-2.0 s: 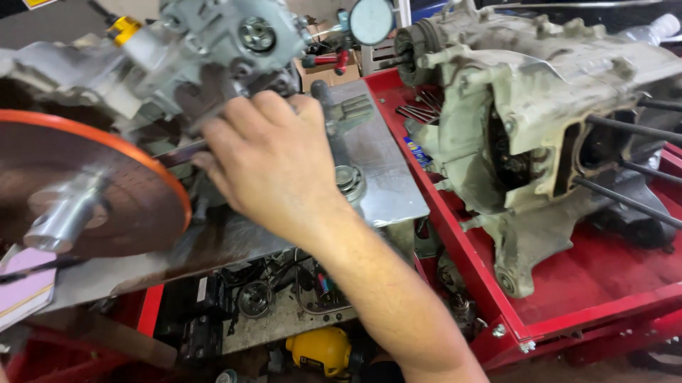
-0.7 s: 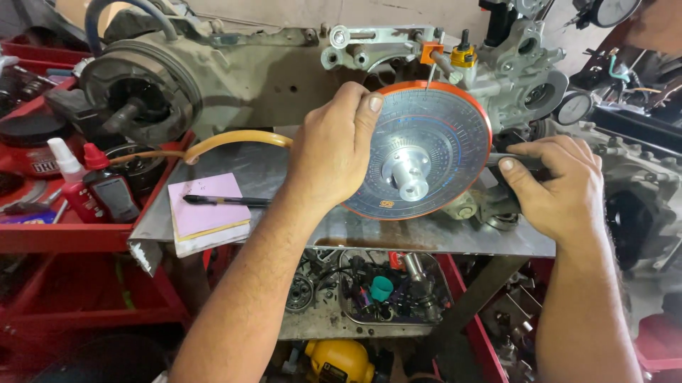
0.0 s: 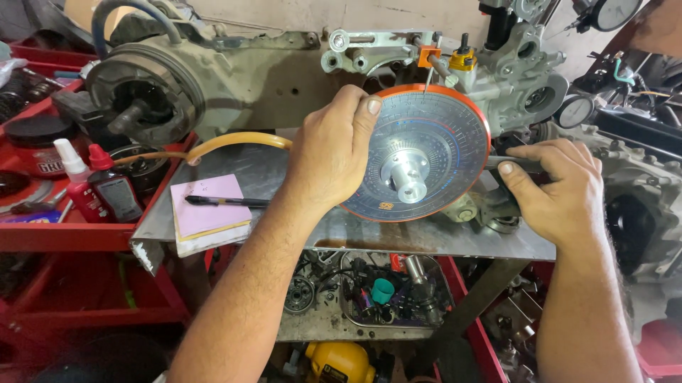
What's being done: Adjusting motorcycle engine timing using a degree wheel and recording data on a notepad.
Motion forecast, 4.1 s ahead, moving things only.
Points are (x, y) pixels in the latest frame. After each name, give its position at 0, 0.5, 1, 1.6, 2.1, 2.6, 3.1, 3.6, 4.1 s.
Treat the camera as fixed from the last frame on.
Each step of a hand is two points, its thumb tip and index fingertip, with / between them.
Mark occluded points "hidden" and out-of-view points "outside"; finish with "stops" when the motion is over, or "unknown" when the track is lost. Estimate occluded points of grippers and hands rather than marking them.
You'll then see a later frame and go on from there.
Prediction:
orange-rimmed degree wheel: (413, 154) (413, 154) (395, 177) stops
black pen: (228, 202) (228, 202) (228, 202) (225, 204) (203, 170) (209, 185) (214, 190) stops
pink notepad: (211, 213) (211, 213) (211, 213) (219, 217) (218, 229) (211, 235) stops
left hand: (371, 102)/(366, 116) (372, 103)/(365, 119) (322, 136)/(321, 105) (188, 268)/(193, 237) (189, 281)/(175, 229) (176, 276)/(165, 244) stops
right hand: (504, 166)/(511, 154) (508, 167)/(514, 155) (355, 264)/(356, 242) (243, 214)/(264, 212) (181, 203)/(174, 201) (184, 211)/(182, 210) (192, 201)/(192, 207) stops

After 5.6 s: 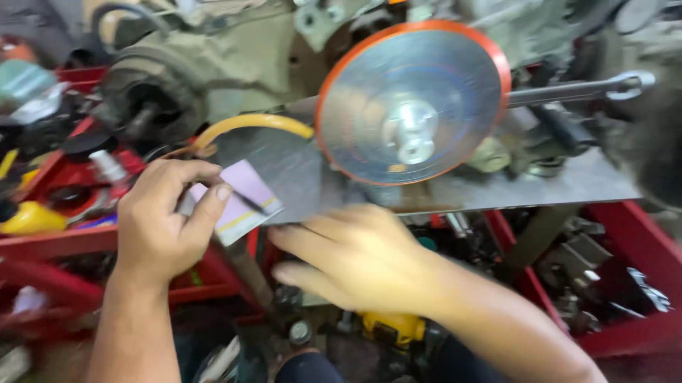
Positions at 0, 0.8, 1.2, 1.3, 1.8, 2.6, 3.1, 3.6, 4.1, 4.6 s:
orange-rimmed degree wheel: (411, 104) (378, 113) (374, 115) (376, 114) (382, 112) (378, 114) (374, 117) stops
steel combination wrench: (565, 93) (543, 109) (514, 146) (520, 143) (542, 124) (533, 21) (553, 63) (539, 113) (507, 150) (502, 152)
left hand: (222, 184)/(218, 171) (348, 64)/(345, 62) (341, 64)/(340, 62) (343, 64)/(341, 60) (343, 67)/(342, 63) (340, 70)/(336, 63) (338, 68)/(336, 67) stops
right hand: (282, 266)/(290, 233) (536, 119)/(536, 107) (505, 156)/(507, 144) (510, 153)/(511, 142) (545, 132)/(546, 123) (535, 27)/outside (543, 76)/(554, 54) (518, 121)/(531, 113) (494, 156)/(503, 156) (491, 158)/(500, 159)

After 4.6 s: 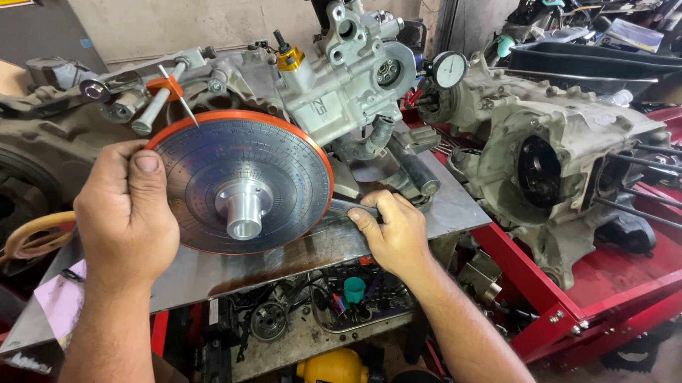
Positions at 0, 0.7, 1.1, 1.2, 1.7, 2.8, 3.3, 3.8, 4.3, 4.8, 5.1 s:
steel combination wrench: (354, 209) (357, 208) (362, 196) (364, 198) (357, 124) (360, 188) (360, 201) (361, 147) (340, 121) (356, 179) (355, 196)
right hand: (354, 211)/(366, 209) (357, 212)/(369, 209) (370, 201)/(382, 197) (371, 202)/(383, 201) (367, 133)/(373, 119) (362, 190)/(374, 184) (366, 206)/(374, 204) (373, 151)/(389, 139) (351, 125)/(367, 107) (362, 181)/(375, 175) (357, 202)/(368, 194)

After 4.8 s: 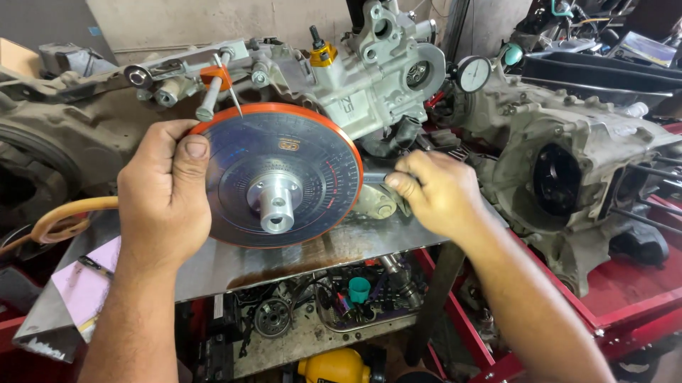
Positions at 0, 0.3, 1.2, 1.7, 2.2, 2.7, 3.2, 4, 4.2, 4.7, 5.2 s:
steel combination wrench: (384, 178) (381, 195) (375, 212) (384, 122) (390, 115) (381, 131) (388, 168) (382, 190) (381, 186) (368, 213) (384, 183)
right hand: (391, 180)/(402, 175) (383, 200)/(393, 193) (386, 219)/(388, 219) (398, 125)/(433, 111) (409, 116)/(428, 94) (385, 136)/(406, 115) (390, 166)/(407, 159) (384, 194)/(403, 192) (382, 193)/(405, 192) (371, 220)/(375, 213) (377, 196)/(411, 186)

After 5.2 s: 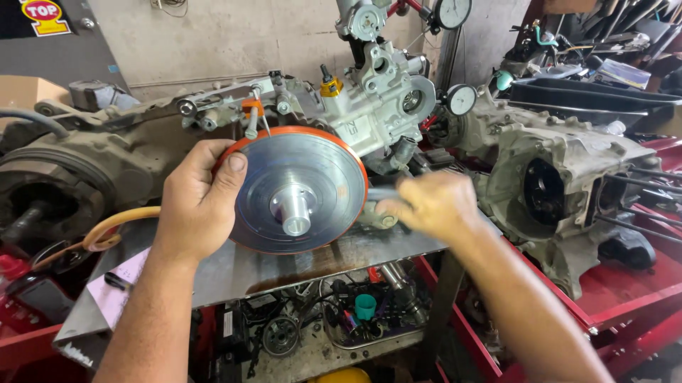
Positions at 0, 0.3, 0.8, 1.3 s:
steel combination wrench: (386, 194) (383, 143) (381, 130) (381, 122)
left hand: (239, 155)/(244, 149) (264, 171)/(247, 152) (258, 175)/(227, 161) (255, 179)/(213, 164)
right hand: (380, 204)/(409, 196) (375, 160)/(400, 123) (369, 144)/(387, 104) (369, 136)/(382, 99)

